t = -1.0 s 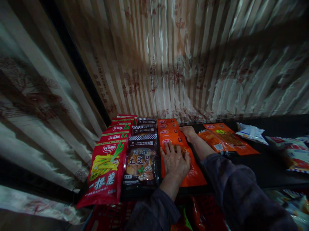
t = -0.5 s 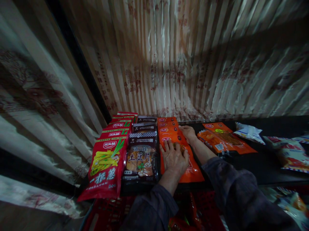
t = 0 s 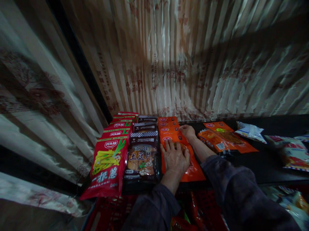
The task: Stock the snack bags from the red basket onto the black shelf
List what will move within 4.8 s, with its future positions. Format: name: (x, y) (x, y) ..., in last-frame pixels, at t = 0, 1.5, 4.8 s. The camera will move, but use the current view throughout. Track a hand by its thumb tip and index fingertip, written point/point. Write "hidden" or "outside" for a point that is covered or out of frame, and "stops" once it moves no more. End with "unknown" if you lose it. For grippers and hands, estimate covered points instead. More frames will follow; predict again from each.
left hand: (186, 150)/(177, 143) (187, 150)/(180, 144) (186, 155)/(182, 154)

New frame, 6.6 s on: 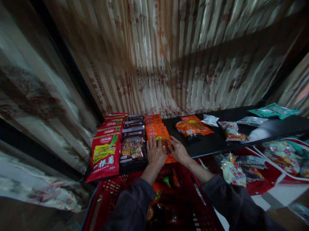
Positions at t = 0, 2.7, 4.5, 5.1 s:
left hand: (163, 146)/(160, 139) (162, 139)/(157, 135) (162, 136)/(157, 132) (161, 136)/(157, 133)
right hand: (170, 145)/(165, 139) (160, 127)/(162, 125) stops

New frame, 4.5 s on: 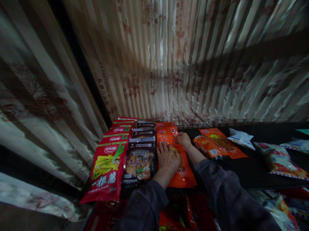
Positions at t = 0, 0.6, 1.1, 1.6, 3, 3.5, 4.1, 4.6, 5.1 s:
orange spicy stick snack bag: hidden hidden hidden hidden outside outside outside outside (163, 228)
orange spicy stick snack bag: (176, 163) (175, 162) (175, 162) (175, 161) (175, 171) stops
left hand: (175, 152)/(170, 145) (174, 151)/(170, 146) (174, 152)/(169, 145) (173, 150)/(169, 143) outside unknown
right hand: (174, 136)/(174, 138) (174, 136)/(175, 135) (172, 142)/(169, 138) (172, 144)/(168, 141) outside outside outside outside (177, 230)/(170, 223)

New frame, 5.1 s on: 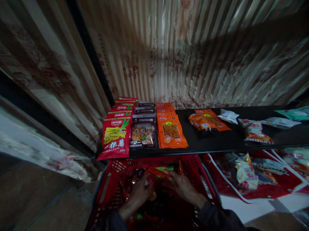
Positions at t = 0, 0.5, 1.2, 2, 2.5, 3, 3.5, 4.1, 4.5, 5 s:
orange spicy stick snack bag: (160, 178) (168, 173) (167, 173) (168, 172) (164, 169) (171, 159) (166, 151) (165, 151) (168, 154) (168, 155)
left hand: (150, 187)/(151, 175) (156, 175)/(155, 171) (157, 165)/(159, 165) (159, 166)/(159, 165) (154, 162)/(155, 160) (164, 176)/(165, 170) (160, 170)/(161, 162) (160, 169)/(160, 163) (163, 172)/(162, 166) (158, 170)/(153, 153)
right hand: (171, 178)/(166, 175) (179, 168)/(179, 173) (177, 168)/(171, 164) (177, 167)/(172, 162) (176, 171)/(170, 166) (182, 166)/(179, 161) (178, 174)/(173, 159) (177, 173)/(172, 158) (179, 171)/(174, 159) (177, 173)/(172, 163)

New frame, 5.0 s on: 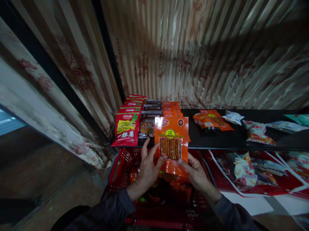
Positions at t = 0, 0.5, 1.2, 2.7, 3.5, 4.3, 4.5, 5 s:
orange spicy stick snack bag: (171, 145) (165, 156) (168, 164) (170, 154) (170, 149) (169, 149) stops
left hand: (162, 157)/(159, 143) (171, 168)/(169, 154) (164, 156)/(171, 156) (163, 153)/(163, 148) (168, 161)/(168, 151) (168, 160)/(167, 148) (169, 161)/(169, 149) (171, 162)/(172, 150)
right hand: (178, 159)/(174, 151) (165, 187)/(165, 164) (183, 158)/(177, 153) (184, 157)/(180, 154) (184, 155)/(181, 151) (183, 155)/(184, 143) (184, 157)/(182, 148) (179, 165)/(176, 153)

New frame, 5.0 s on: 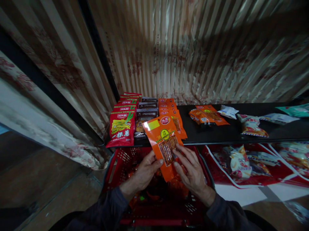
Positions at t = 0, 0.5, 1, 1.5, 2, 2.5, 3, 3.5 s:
orange spicy stick snack bag: (165, 146) (174, 155) (174, 144) (164, 153) (163, 156) (166, 160) (172, 151) (176, 147)
left hand: (168, 161)/(169, 148) (176, 176)/(171, 150) (165, 160)/(166, 150) (154, 146)/(155, 144) (152, 144)/(154, 143) (156, 147)/(158, 145) (161, 154)/(160, 154) (170, 164)/(170, 160)
right hand: (176, 163)/(173, 151) (170, 176)/(178, 154) (184, 156)/(183, 144) (178, 163)/(173, 151) (178, 160)/(172, 155) (178, 156)/(173, 154) (184, 150)/(179, 148) (187, 146)/(184, 146)

